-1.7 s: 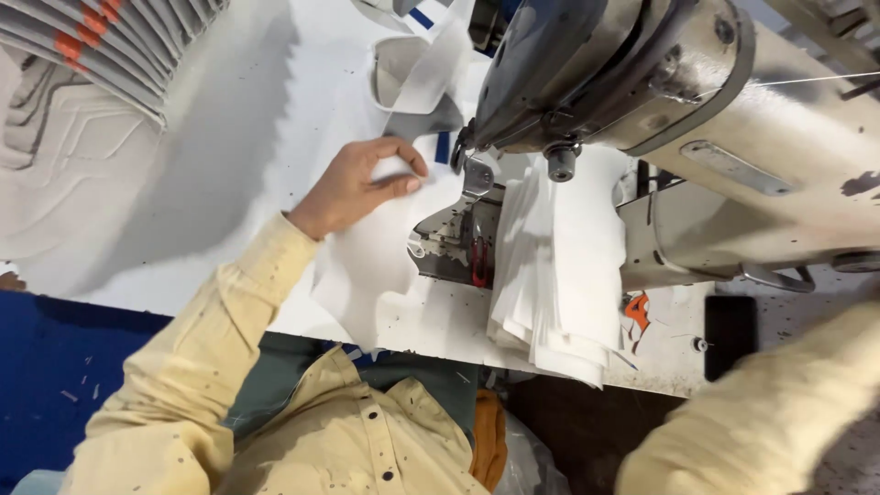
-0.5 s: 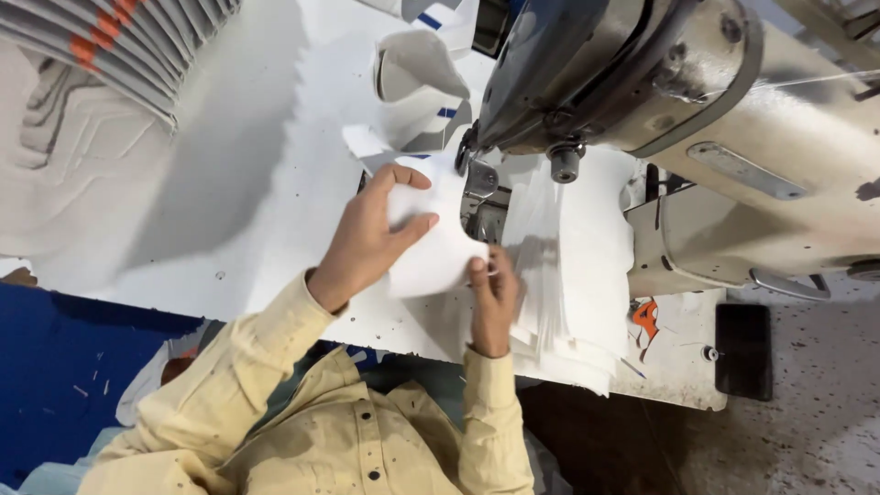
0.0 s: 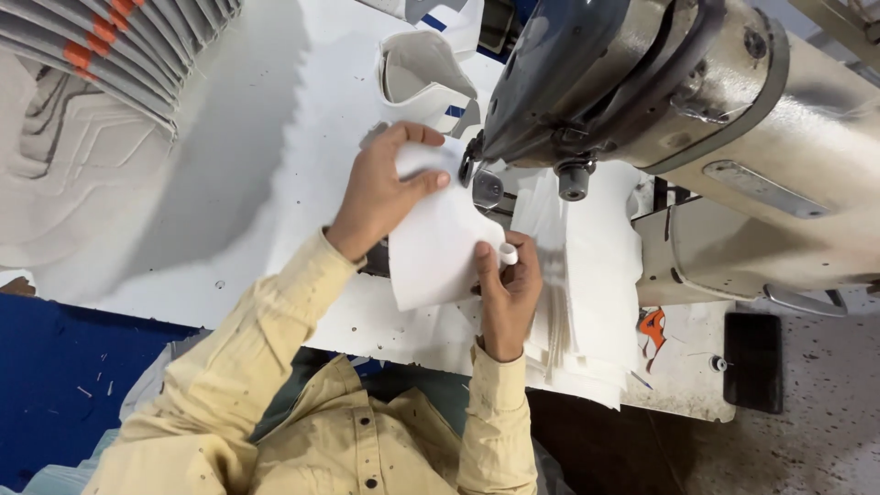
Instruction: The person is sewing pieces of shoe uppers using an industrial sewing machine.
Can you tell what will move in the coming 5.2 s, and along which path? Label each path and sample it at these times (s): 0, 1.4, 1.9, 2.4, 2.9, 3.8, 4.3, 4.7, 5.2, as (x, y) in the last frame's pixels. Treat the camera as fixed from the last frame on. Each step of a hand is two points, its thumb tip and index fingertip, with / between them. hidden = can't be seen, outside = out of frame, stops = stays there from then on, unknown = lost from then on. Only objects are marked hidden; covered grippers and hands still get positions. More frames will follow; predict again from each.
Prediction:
white fabric lining piece: (437, 241) (430, 208) (435, 211) (433, 171) (428, 151) (420, 158) (423, 203) (421, 196) (435, 191)
white and grey shoe upper with blue stripes: (382, 140) (454, 274) (384, 182) (409, 246) (404, 236) (381, 232) (369, 229) (365, 229) (383, 227)
left hand: (445, 178)/(435, 142) (425, 281)/(428, 255) (433, 293)/(459, 262) (418, 208)/(438, 194) (407, 215)/(433, 193) (431, 227)/(445, 203) (440, 281)/(449, 258) (444, 274)/(457, 255) (467, 267)/(471, 242)
right hand: (483, 244)/(489, 240) (501, 260)/(456, 262) (466, 257)/(448, 267) (448, 215)/(410, 208) (442, 200)/(412, 190) (421, 228)/(420, 209) (456, 284)/(464, 257) (461, 268)/(468, 244) (479, 245)/(494, 229)

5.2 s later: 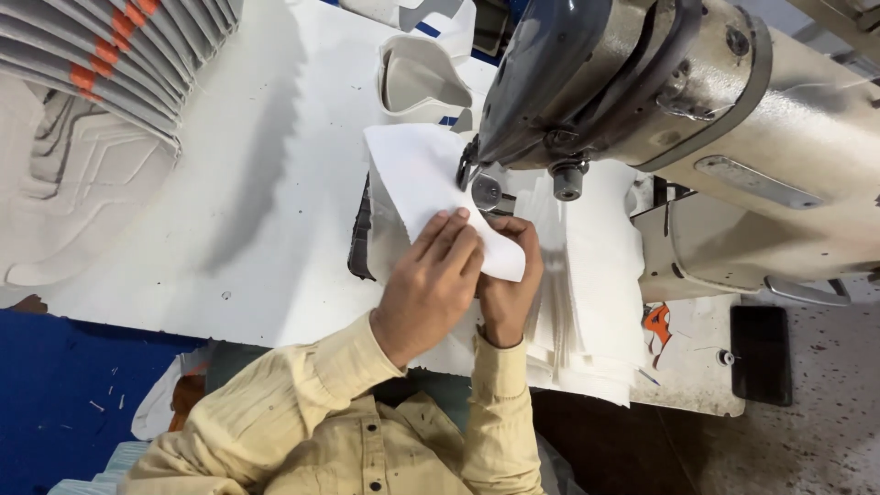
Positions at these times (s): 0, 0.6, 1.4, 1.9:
white fabric lining piece: (433, 190) (440, 160) (445, 153) (446, 122)
white and grey shoe upper with blue stripes: (382, 227) (374, 203) (388, 174) (391, 141)
left hand: (467, 264)/(470, 239) (440, 229)/(452, 194) (437, 223)/(444, 209) (437, 194)/(438, 182)
right hand: (479, 242)/(493, 225) (457, 231)/(485, 218) (427, 233)/(423, 228) (423, 201)/(417, 195)

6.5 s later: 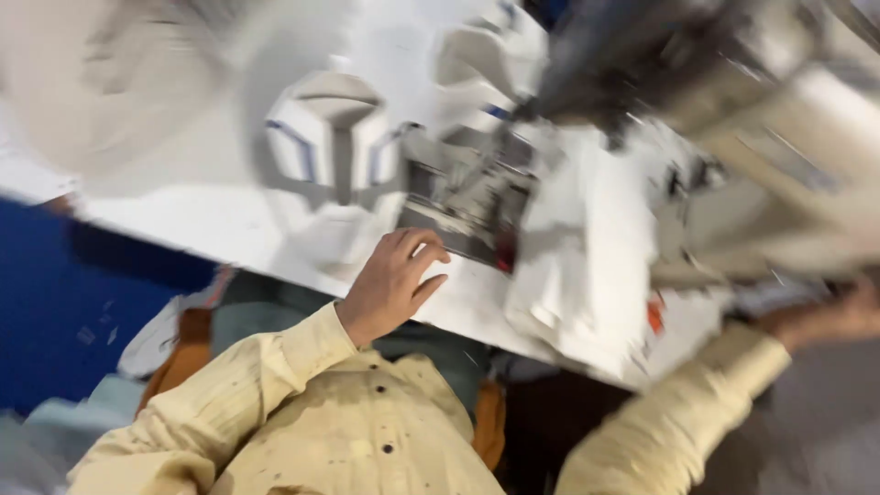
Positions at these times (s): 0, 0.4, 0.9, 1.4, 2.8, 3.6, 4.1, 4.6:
white and grey shoe upper with blue stripes: (334, 165) (334, 165) (334, 165) (334, 165) (375, 178) (431, 110) (473, 78) (467, 76)
white fabric lining piece: hidden (630, 210) (653, 208) (359, 340) (358, 285) (425, 214) (435, 169) (404, 195)
left hand: (447, 284)/(445, 263) (619, 304)/(622, 294) (633, 237)/(632, 225) (370, 322)/(357, 298) (362, 244)/(357, 229) (422, 187)/(425, 136) (461, 135)/(469, 98) (451, 145)/(454, 138)
right hand: (857, 279)/outside (783, 332)/(813, 324) (617, 269)/(621, 258) (601, 277)/(612, 253) (391, 265)/(389, 231) (450, 187)/(465, 165) (513, 186)/(535, 157) unknown

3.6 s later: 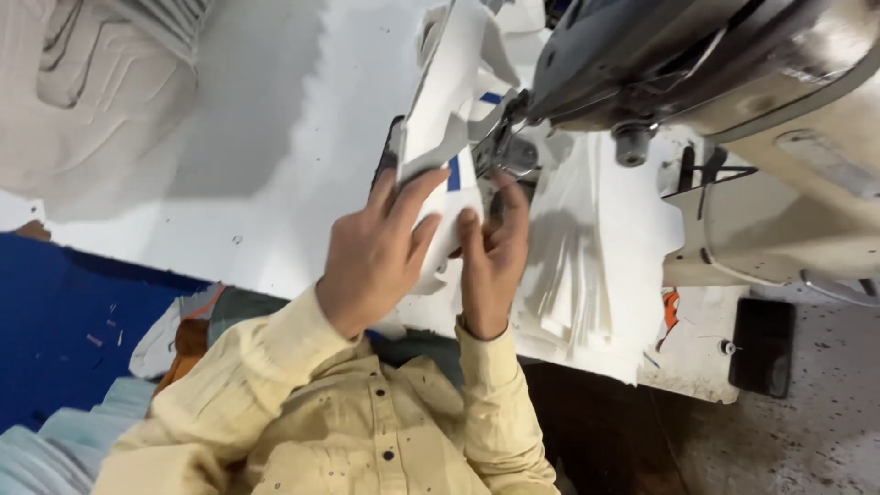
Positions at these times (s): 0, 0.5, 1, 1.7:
white and grey shoe upper with blue stripes: (443, 124) (489, 86) (481, 82) (477, 84)
white fabric lining piece: (440, 241) (449, 192) (416, 218) (398, 219)
left hand: (438, 221)/(440, 169) (479, 158)/(486, 117) (467, 166)/(469, 157) (458, 165)/(459, 157)
right hand: (467, 212)/(481, 184) (536, 211)/(560, 177) unknown

